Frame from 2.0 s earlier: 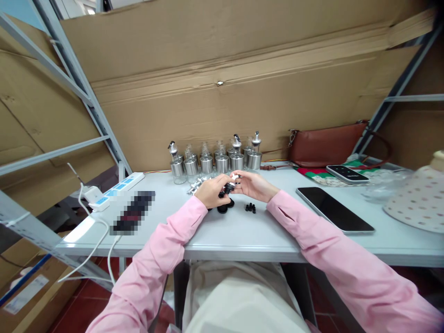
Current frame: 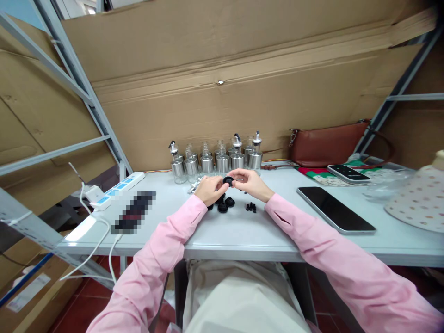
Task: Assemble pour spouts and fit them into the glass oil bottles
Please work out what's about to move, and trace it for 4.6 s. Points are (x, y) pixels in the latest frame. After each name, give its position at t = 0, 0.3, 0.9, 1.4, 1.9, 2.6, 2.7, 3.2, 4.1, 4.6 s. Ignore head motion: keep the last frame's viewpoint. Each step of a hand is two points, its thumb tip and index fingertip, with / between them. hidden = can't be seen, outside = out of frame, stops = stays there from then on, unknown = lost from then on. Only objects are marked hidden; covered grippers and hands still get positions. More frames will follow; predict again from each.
small black spout lever: hidden hidden hidden hidden hidden hidden hidden (247, 185) (230, 177) (230, 175)
left hand: (227, 184)/(222, 189) (226, 185)/(221, 189) (225, 188)/(222, 191) (224, 192)/(217, 195) (226, 189)/(219, 192) (225, 188)/(229, 183) (223, 187)/(228, 183) (222, 187)/(227, 179) (222, 188)/(228, 171) (224, 188)/(228, 170)
right hand: (232, 184)/(228, 178) (232, 186)/(227, 178) (232, 188)/(227, 179) (231, 191)/(228, 185) (231, 188)/(228, 182) (238, 182)/(236, 182) (246, 182)/(245, 184) (248, 185)/(251, 188) (230, 179)/(235, 179) (230, 179)/(235, 177)

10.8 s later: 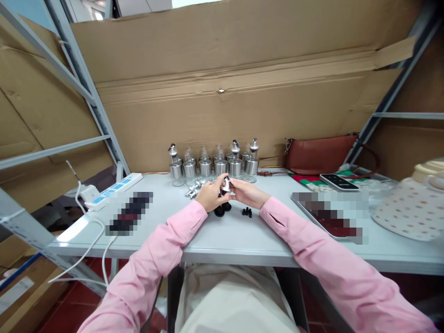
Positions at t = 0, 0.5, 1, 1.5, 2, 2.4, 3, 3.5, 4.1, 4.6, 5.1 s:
silver pour spout with black collar: (225, 186) (224, 187) (225, 186) (225, 186) (222, 185) (243, 175) (260, 177) (258, 178) (255, 178) (255, 180) (245, 176)
glass oil bottle with steel sleeve: (190, 169) (190, 169) (190, 169) (190, 169) (190, 169) (190, 169) (190, 169) (189, 170) (191, 169) (218, 189) (231, 212)
left hand: (226, 194)/(226, 176) (222, 193)/(226, 176) (222, 194)/(227, 174) (221, 195)/(225, 175) (220, 194)/(222, 178) (221, 186)/(219, 170) (217, 183)/(219, 175) (189, 173)/(190, 160) (193, 171)/(198, 161) (222, 185)/(222, 177) (235, 216)/(239, 207)
right hand: (230, 180)/(225, 184) (228, 185)/(223, 185) (227, 185)/(223, 185) (227, 186)/(223, 185) (228, 186)/(224, 186) (245, 169)/(245, 171) (256, 167)/(263, 176) (253, 168)/(259, 176) (250, 166)/(256, 176) (251, 168)/(258, 179) (243, 164)/(249, 177)

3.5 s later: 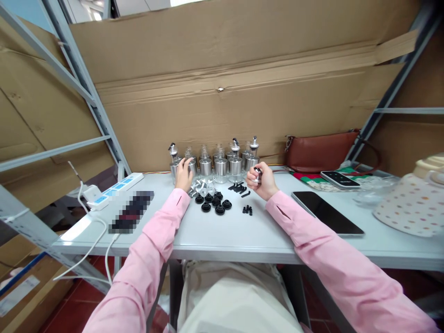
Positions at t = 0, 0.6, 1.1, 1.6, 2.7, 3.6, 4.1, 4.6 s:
silver pour spout with black collar: (258, 176) (256, 176) (256, 178) (246, 174) (231, 180) (190, 160) (188, 153) (187, 148)
glass oil bottle with steel sleeve: (190, 168) (192, 168) (218, 187) (231, 209) (232, 211) (202, 171) (190, 168) (190, 167)
left hand: (190, 172)/(191, 159) (194, 170)/(198, 160) (223, 183)/(222, 175) (235, 213)/(239, 205) (237, 215)/(240, 205) (211, 174)/(205, 174) (193, 169)/(194, 168) (188, 170)/(191, 158)
right hand: (253, 166)/(260, 174) (251, 164)/(256, 174) (251, 166)/(258, 177) (243, 162)/(249, 175) (222, 166)/(237, 179) (254, 148)/(249, 157) (256, 150)/(252, 158) (252, 154)/(252, 159)

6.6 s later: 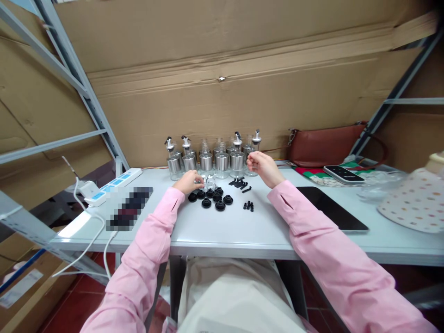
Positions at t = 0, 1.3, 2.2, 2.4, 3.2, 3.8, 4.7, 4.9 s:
silver pour spout: (202, 181) (222, 182) stops
small black nozzle plug: (245, 205) (245, 205) (245, 205) (244, 205) (232, 176) stops
left hand: (204, 186)/(203, 186) (217, 187)/(218, 186) (219, 185)/(217, 189) stops
right hand: (248, 154)/(251, 159) (225, 178)/(225, 180) (245, 207)/(240, 205) (246, 208)/(241, 206) (233, 173)/(231, 176) (231, 172)/(231, 176) (229, 172)/(224, 179) (229, 173)/(224, 180)

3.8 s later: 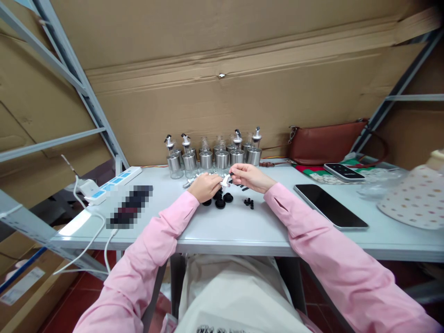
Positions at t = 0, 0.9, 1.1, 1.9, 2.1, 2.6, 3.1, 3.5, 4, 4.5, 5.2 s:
silver pour spout: (225, 180) (225, 180) (225, 181) (228, 175) (233, 168) (235, 167) (234, 167) stops
round black spout collar: hidden hidden hidden hidden (210, 191) (212, 188) (218, 184) (224, 181) (226, 181) (229, 183) (227, 176)
left hand: (221, 184)/(219, 187) (220, 183)/(219, 186) (221, 184)/(219, 188) (219, 181)/(220, 181) (211, 177)/(215, 178) (216, 187)/(219, 187) (216, 181)/(216, 183) (220, 178)/(219, 180) (220, 183)/(225, 179) (223, 186)/(227, 183) (222, 183)/(222, 179)
right hand: (231, 170)/(231, 173) (229, 170)/(224, 177) (229, 170)/(224, 178) (231, 164)/(228, 173) (236, 156)/(233, 165) (239, 154)/(235, 163) (237, 156)/(234, 165) stops

